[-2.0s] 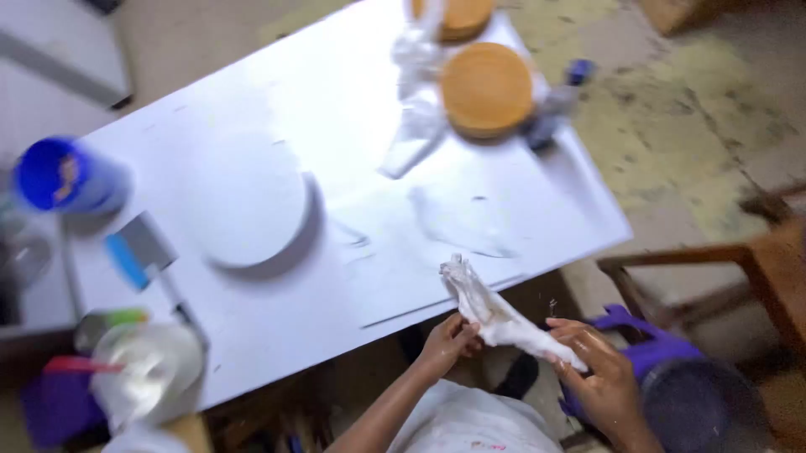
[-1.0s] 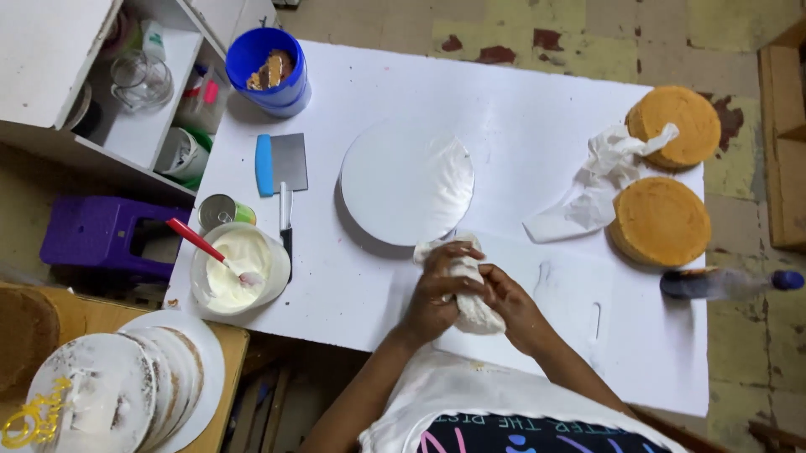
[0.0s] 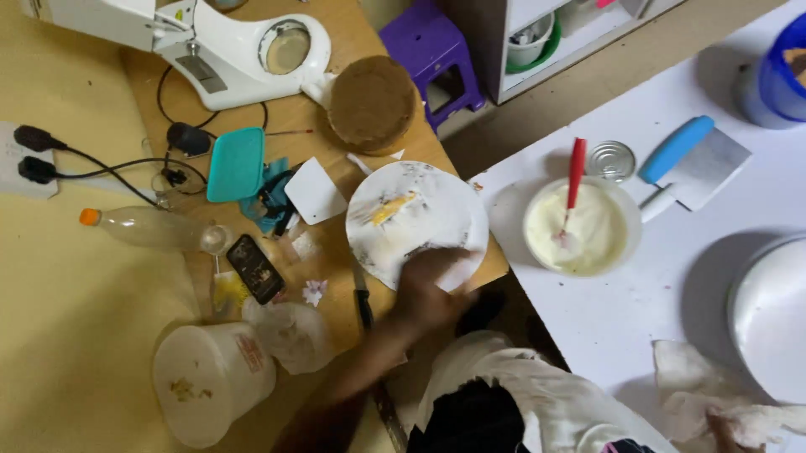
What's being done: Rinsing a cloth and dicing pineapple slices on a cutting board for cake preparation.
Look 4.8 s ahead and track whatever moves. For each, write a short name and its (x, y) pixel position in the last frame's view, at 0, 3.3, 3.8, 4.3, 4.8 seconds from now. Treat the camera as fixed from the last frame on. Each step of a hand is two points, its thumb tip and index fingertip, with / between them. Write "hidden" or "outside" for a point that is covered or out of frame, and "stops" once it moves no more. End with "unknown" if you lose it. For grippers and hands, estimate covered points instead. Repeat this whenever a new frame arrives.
white cloth: (712, 403) outside outside outside outside
round silver cake board: (774, 321) (774, 321) (788, 279) (777, 292) (770, 308)
white cake turntable: (766, 321) (766, 321) (779, 281) (781, 286) (773, 290)
left hand: (467, 258)/(473, 245) outside (765, 252)/(756, 208) (770, 266)/(736, 235) (768, 263)/(727, 241)
right hand: (700, 412)/(717, 423) outside outside (800, 238)/outside outside

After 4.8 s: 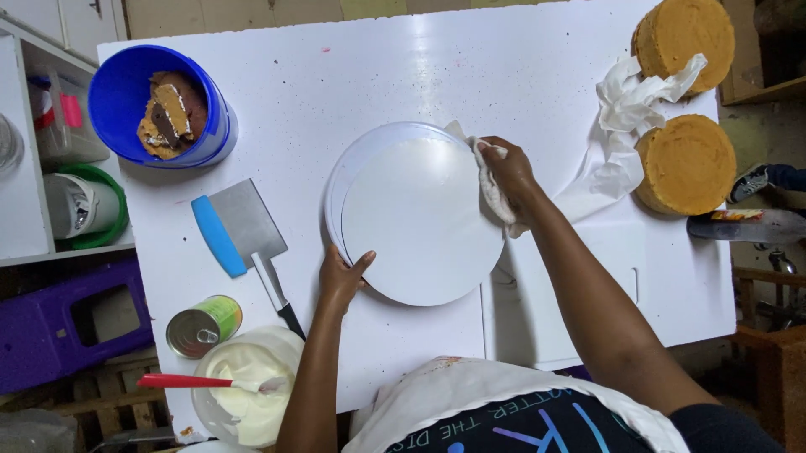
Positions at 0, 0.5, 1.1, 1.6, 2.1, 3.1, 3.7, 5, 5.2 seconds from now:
white cloth: (492, 186) (549, 250) (413, 237) (432, 188) (455, 208) (521, 154) (552, 171) (487, 168) (518, 171)
round silver cake board: (423, 221) (432, 242) (435, 234) (422, 229) (427, 229) (436, 233) (412, 234) stops
white cake turntable: (409, 210) (414, 234) (414, 234) (405, 234) (415, 236) (425, 242) stops
left hand: (374, 250)/(350, 250) (393, 294)/(384, 294) (392, 276)/(338, 262) (381, 269)/(342, 264) (388, 274)/(341, 264) (387, 277)/(339, 268) (349, 256)/(311, 248) (381, 283)/(365, 291) (383, 286)/(365, 288)
right hand: (476, 141)/(472, 136) (540, 201)/(534, 195) (413, 253)/(408, 223) (416, 178)/(407, 158) (456, 225)/(444, 200) (532, 183)/(528, 161) (583, 173)/(585, 158) (493, 164)/(499, 147) (511, 216)/(517, 190)

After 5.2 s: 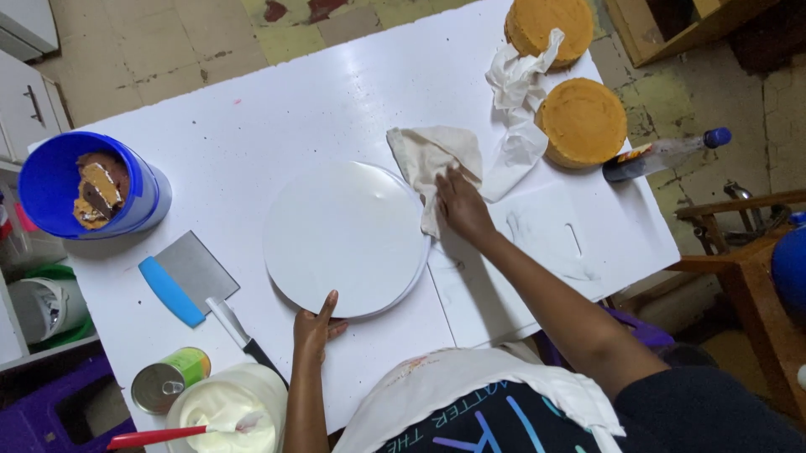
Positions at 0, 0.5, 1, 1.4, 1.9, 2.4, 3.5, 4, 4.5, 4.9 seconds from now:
white cloth: (432, 161) (431, 166) (431, 166) (435, 169) (676, 205) (624, 226) stops
round silver cake board: (344, 239) (354, 243) (359, 304) (363, 291) (378, 255) (384, 251) (372, 148) stops
white cake turntable: (351, 243) (363, 247) (366, 306) (368, 295) (385, 260) (390, 254) (365, 163) stops
white marbled cutting board: (519, 267) (525, 268) (545, 268) (545, 268) (545, 268) (545, 268) (535, 259) (505, 267) (474, 275) (449, 282)
round metal can lid: (157, 388) (157, 388) (157, 388) (157, 388) (157, 388) (157, 388) (157, 388) (157, 388) (157, 388) (249, 366)
left hand: (335, 296)/(324, 304) (348, 290)/(314, 289) (345, 355)/(314, 347) (351, 350)/(319, 336) (371, 317)/(340, 309) (371, 313)/(356, 313) (351, 366)/(381, 326) (316, 398)/(308, 341) (321, 356)/(276, 309) (207, 363)/(140, 353)
right hand: (437, 203)/(436, 178) (436, 280)/(449, 235) (460, 233)/(464, 216) (461, 177)/(467, 173) (707, 222)/(724, 222) (569, 247)/(573, 226) (550, 252)/(586, 231) unknown

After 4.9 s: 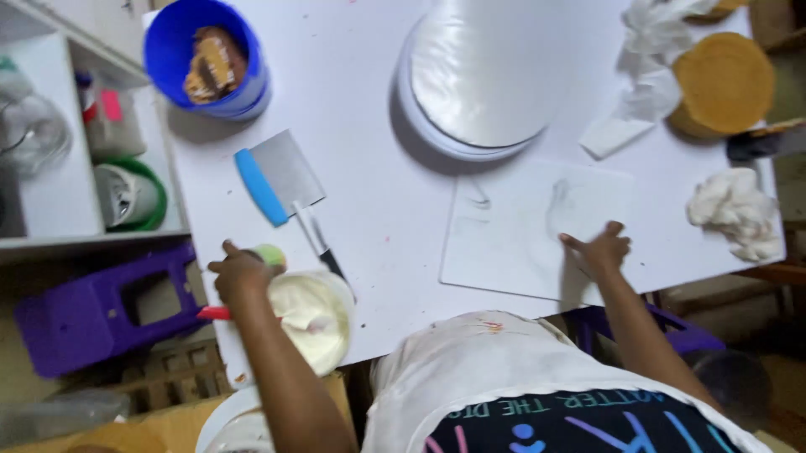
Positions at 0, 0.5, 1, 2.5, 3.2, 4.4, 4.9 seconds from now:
white cloth: (735, 211) (735, 211) (722, 210) (663, 214) (655, 201) stops
white marbled cutting board: (535, 233) (525, 222) (533, 207) stops
green pineapple can: (262, 260) (391, 215) (563, 264) (483, 237) (416, 238) (420, 233) (424, 230)
round metal can lid: (336, 270) (451, 267) (571, 263) (486, 236) (410, 244) (420, 234) (425, 233)
left hand: (288, 263)/(229, 241) (387, 245)/(376, 197) (555, 284)/(562, 239) (496, 251)/(466, 218) (439, 246)/(392, 223) (439, 249)/(401, 215) (435, 247)/(405, 213)
right hand: (569, 238)/(624, 230) (564, 220)/(600, 203) (707, 214)/(746, 185) (684, 184)/(704, 174) (428, 255)/(419, 235) (436, 244)/(435, 240) (430, 252)/(434, 254)

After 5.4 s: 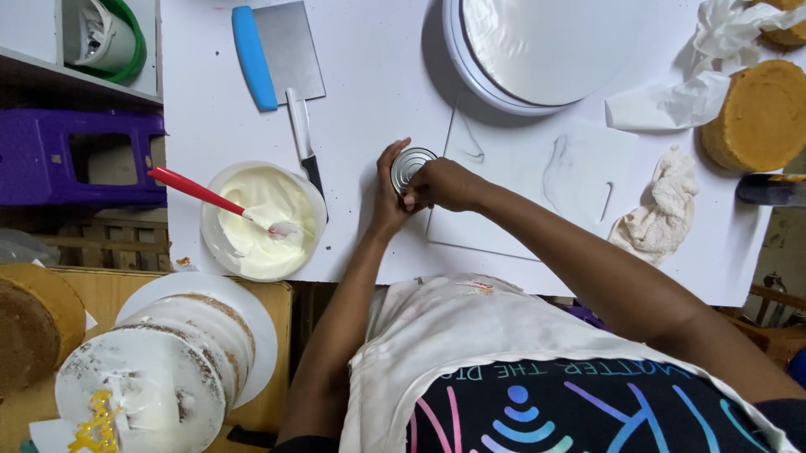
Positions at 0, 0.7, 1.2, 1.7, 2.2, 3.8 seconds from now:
green pineapple can: (414, 172) (424, 172) (423, 175) (425, 168) (423, 167) (423, 157)
round metal can lid: (414, 169) (419, 163) (419, 162) (424, 157) (430, 160) (605, 168)
left hand: (424, 202)/(406, 144) (432, 195)/(420, 151) (435, 204)/(418, 147) (440, 193)/(413, 142) (437, 194)/(411, 140) (435, 176)/(421, 125)
right hand: (412, 200)/(413, 203) (398, 185)/(413, 205) (416, 170)/(426, 198) (426, 173)/(426, 196) (442, 181)/(438, 202) (618, 176)/(609, 193)

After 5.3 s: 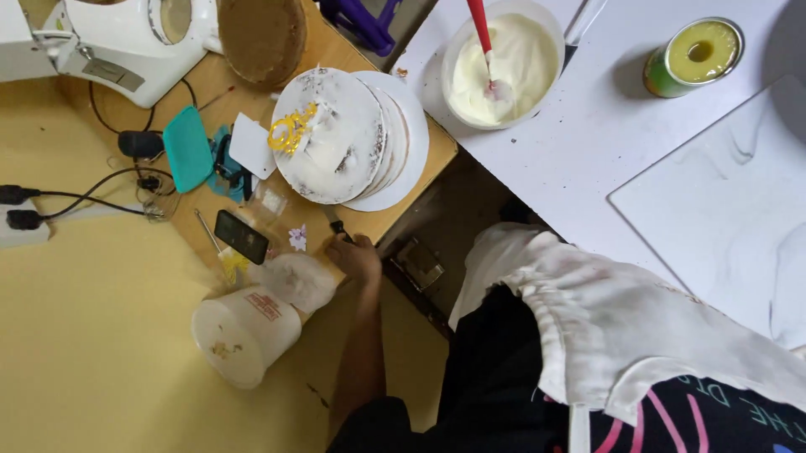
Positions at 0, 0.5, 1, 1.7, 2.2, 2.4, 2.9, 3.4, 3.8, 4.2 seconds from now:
white cloth: hidden outside outside outside outside outside (766, 360) outside outside outside
long black-handled knife: (336, 224) hidden hidden outside outside outside outside outside outside outside
left hand: (357, 236)/(344, 233) (363, 252)/(364, 255) unknown

